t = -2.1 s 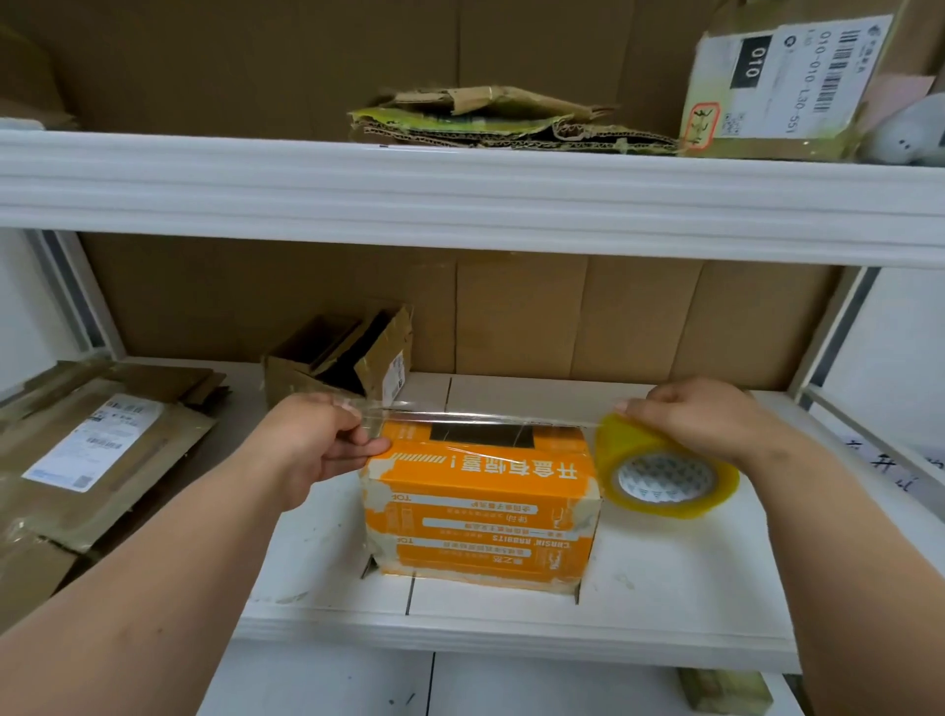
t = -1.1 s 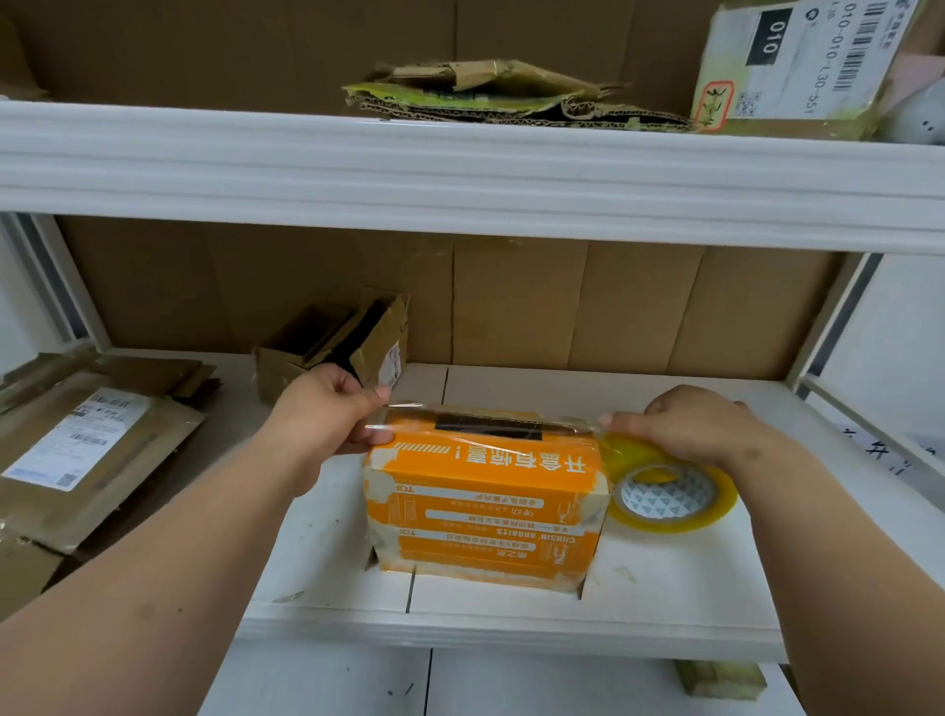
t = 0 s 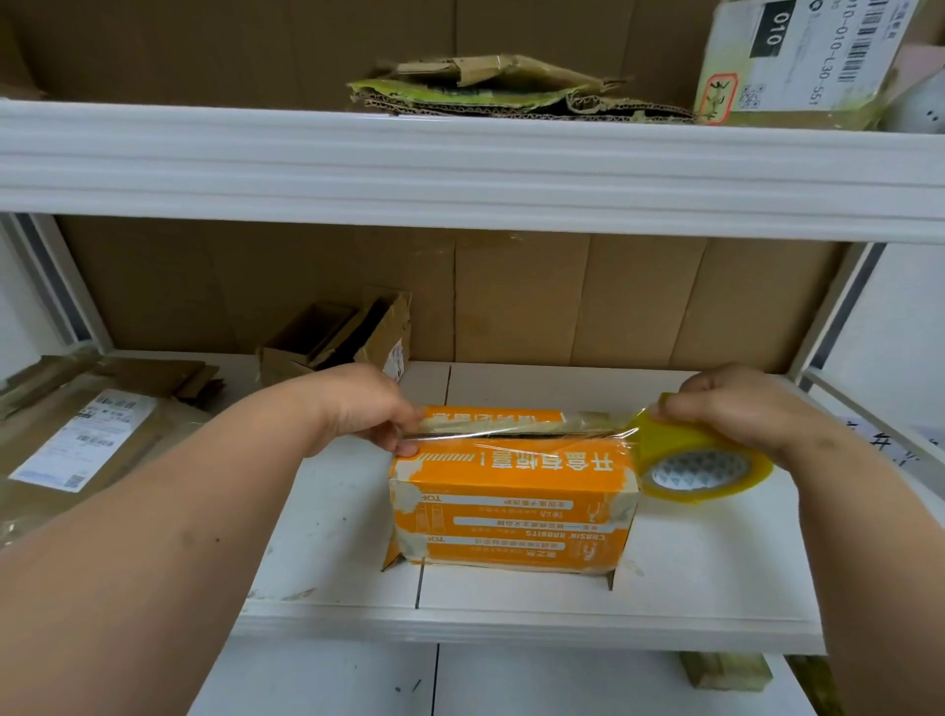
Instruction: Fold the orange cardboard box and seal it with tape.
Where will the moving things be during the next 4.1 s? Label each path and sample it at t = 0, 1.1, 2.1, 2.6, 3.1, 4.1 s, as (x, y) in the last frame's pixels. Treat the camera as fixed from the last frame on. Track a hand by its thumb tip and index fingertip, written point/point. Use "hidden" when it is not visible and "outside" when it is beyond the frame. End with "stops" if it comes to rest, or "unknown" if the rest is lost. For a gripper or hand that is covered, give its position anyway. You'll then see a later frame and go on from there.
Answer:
orange cardboard box: (511, 490) (533, 489) (528, 488) (529, 483) (528, 472) (511, 432)
yellow packing tape roll: (698, 459) (697, 475) (683, 500) (673, 535) (662, 549) (552, 522)
left hand: (422, 426)/(422, 428) (445, 446)/(443, 444) (445, 432)/(438, 466) (491, 413)/(437, 409) (583, 446)/(515, 403) (538, 447)/(524, 408)
right hand: (646, 408)/(672, 430) (644, 425)/(676, 445) (624, 453)/(648, 467) (609, 456)/(638, 482) (596, 463)/(649, 501) (558, 511)/(536, 519)

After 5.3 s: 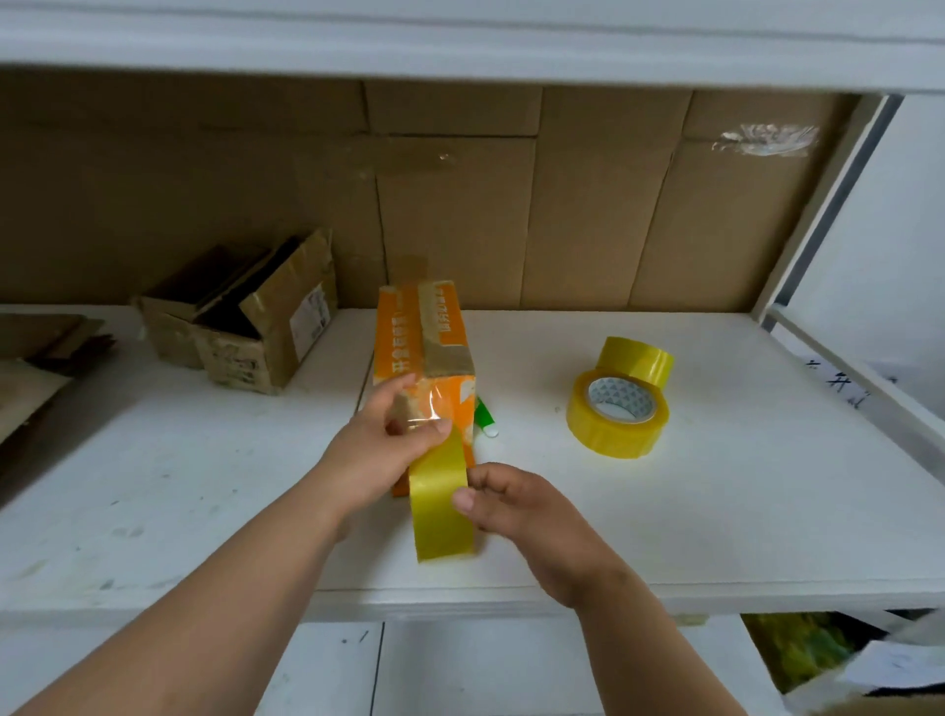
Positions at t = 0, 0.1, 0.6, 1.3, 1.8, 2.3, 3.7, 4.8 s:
yellow packing tape roll: (442, 497) (439, 492) (435, 489) (435, 488) (439, 491) (441, 490) (439, 493) (462, 480)
green utility knife: (484, 415) (484, 415) (481, 408) (462, 400) (444, 406) (481, 414) hidden hidden
left hand: (458, 413)/(422, 364) (451, 411)/(414, 365) (442, 413)/(393, 403) (441, 415)/(431, 416) (440, 414)/(428, 415) (432, 411)/(420, 417) (405, 380)/(410, 346) (420, 381)/(407, 340)
right hand: (451, 489)/(440, 487) (491, 454)/(478, 459) (482, 420)/(482, 410) (488, 407)/(453, 388) (452, 390)/(443, 393) (501, 400)/(506, 420) (422, 422)/(421, 416) (450, 412)/(451, 414)

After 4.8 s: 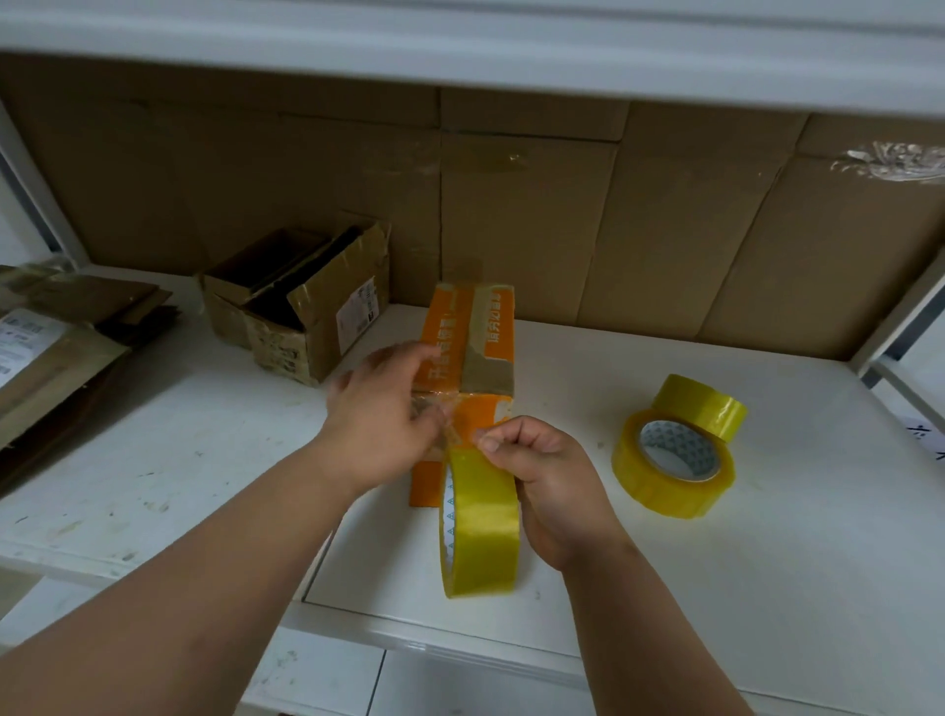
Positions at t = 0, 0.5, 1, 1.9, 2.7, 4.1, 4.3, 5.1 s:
yellow packing tape roll: (480, 521) (456, 509) (465, 489) (599, 455) (598, 425) (499, 455) (477, 460) (451, 495)
left hand: (452, 402)/(445, 355) (466, 437)/(458, 438) (450, 397)/(449, 404) (327, 339)/(332, 335) (344, 386)/(349, 394) (449, 359)/(374, 327) (431, 373)/(365, 311) (421, 367)/(421, 345)
right hand: (479, 443)/(478, 447) (465, 433)/(461, 438) (471, 482)/(504, 407) (603, 415)/(595, 428) (564, 365)/(577, 387) (446, 401)/(467, 416) (452, 427)/(447, 429) (464, 486)/(446, 487)

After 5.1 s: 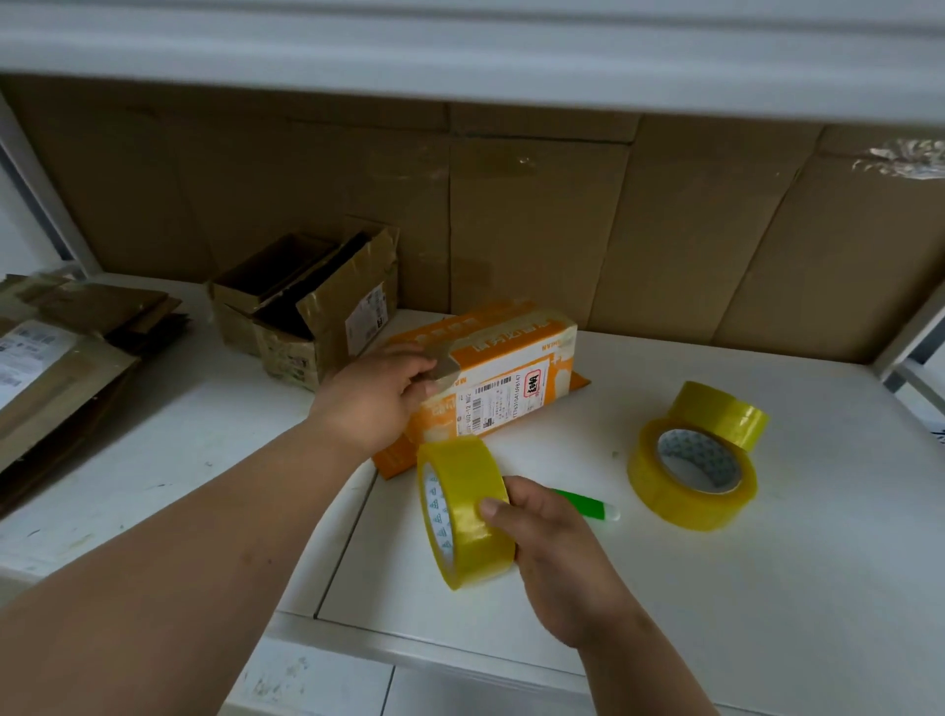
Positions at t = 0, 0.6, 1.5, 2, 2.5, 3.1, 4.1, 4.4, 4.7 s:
yellow packing tape roll: (465, 511) (473, 543) (469, 538) (469, 535) (467, 534) (466, 530) (468, 534) (439, 526) (345, 511)
green utility knife: (582, 505) (582, 505) (496, 412) (443, 426) (452, 425) (507, 465) (497, 452) stops
left hand: (431, 376)/(431, 353) (431, 430)/(417, 447) (434, 452)/(437, 458) (438, 448)/(441, 456) (433, 452)/(434, 454) (427, 446)/(424, 448) (423, 456)/(429, 458) (394, 452)/(402, 449) (353, 428)/(354, 434)
right hand: (478, 502)/(460, 501) (481, 522)/(458, 514) (511, 414)/(502, 412) (462, 410)/(469, 427) (475, 407)/(485, 423) (507, 419)/(507, 425) (413, 406)/(430, 351) (427, 405)/(438, 352) (449, 419)/(447, 361)

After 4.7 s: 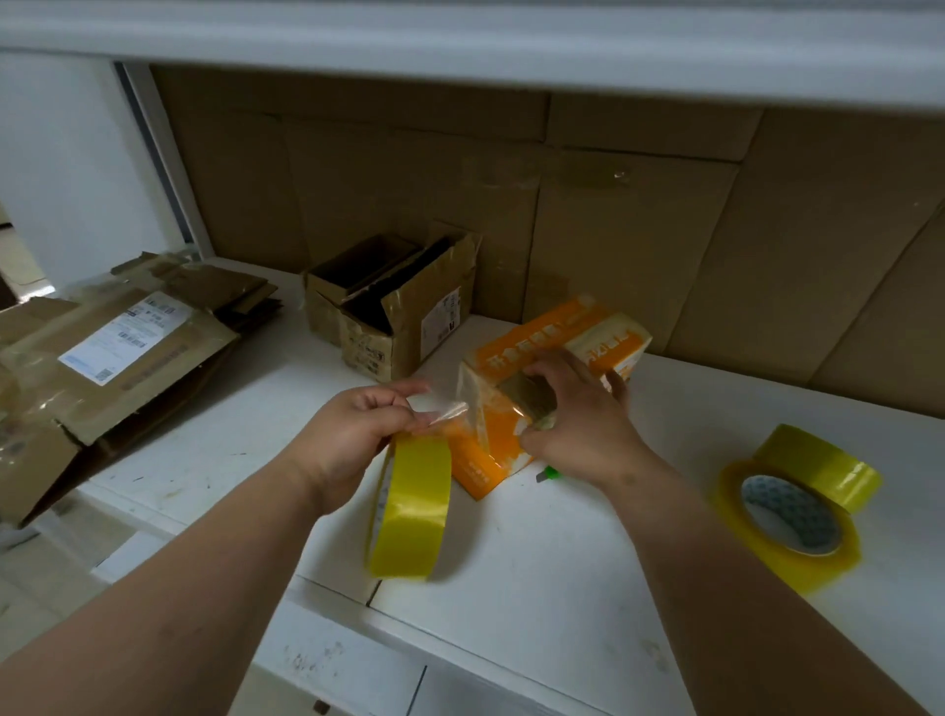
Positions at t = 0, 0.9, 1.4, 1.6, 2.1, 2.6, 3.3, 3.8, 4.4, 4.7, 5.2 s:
orange cardboard box: (549, 384) (526, 372) (527, 370) (531, 376) (551, 372) (558, 389) (574, 362) (492, 442) (494, 452) stops
yellow packing tape roll: (409, 505) (411, 467) (427, 471) (412, 463) (480, 500) (471, 482) (457, 465) (336, 557) (327, 581) (418, 584) (585, 649)
left hand: (425, 425)/(425, 431) (461, 399)/(438, 403) (474, 395)/(495, 378) (464, 391)/(474, 386) (482, 423)/(480, 431) (500, 409)/(495, 409) (477, 383)/(491, 376) (406, 471)/(396, 471) (385, 455)/(376, 466) (432, 426)/(430, 457) (444, 452)/(462, 472)
right hand: (518, 429)/(521, 371) (505, 389)/(516, 365) (497, 378)/(502, 355) (541, 383)/(537, 348) (585, 365)/(641, 332) (619, 430)/(657, 354) (588, 400)/(666, 338) (480, 465)/(528, 426) (525, 477)/(533, 469) (453, 584)/(465, 565) (550, 579)/(582, 635)

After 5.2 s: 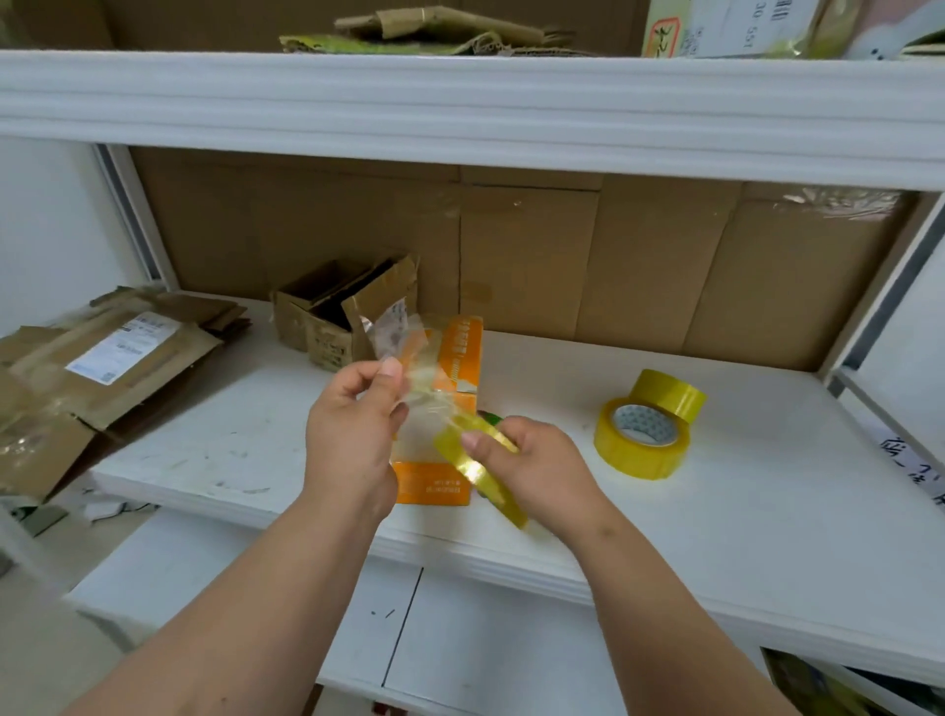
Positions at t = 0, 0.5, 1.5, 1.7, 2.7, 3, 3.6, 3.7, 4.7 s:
yellow packing tape roll: (483, 468) (518, 463) (525, 430) (539, 418) (548, 421) (549, 429) (535, 446) (533, 446) (519, 443)
left hand: (391, 363)/(402, 373) (396, 403)/(372, 372) (384, 363)/(384, 351) (407, 334)/(406, 358) (351, 365)/(354, 370) (356, 380)/(355, 386) (382, 402)/(369, 423) (376, 405)/(372, 405) (404, 398)/(408, 395)
right hand: (460, 433)/(480, 459) (477, 423)/(494, 429) (517, 405)/(495, 398) (517, 400)/(505, 387) (511, 384)/(522, 396) (499, 372)/(533, 408) (479, 401)/(515, 413) (479, 400)/(514, 413) (463, 401)/(493, 412)

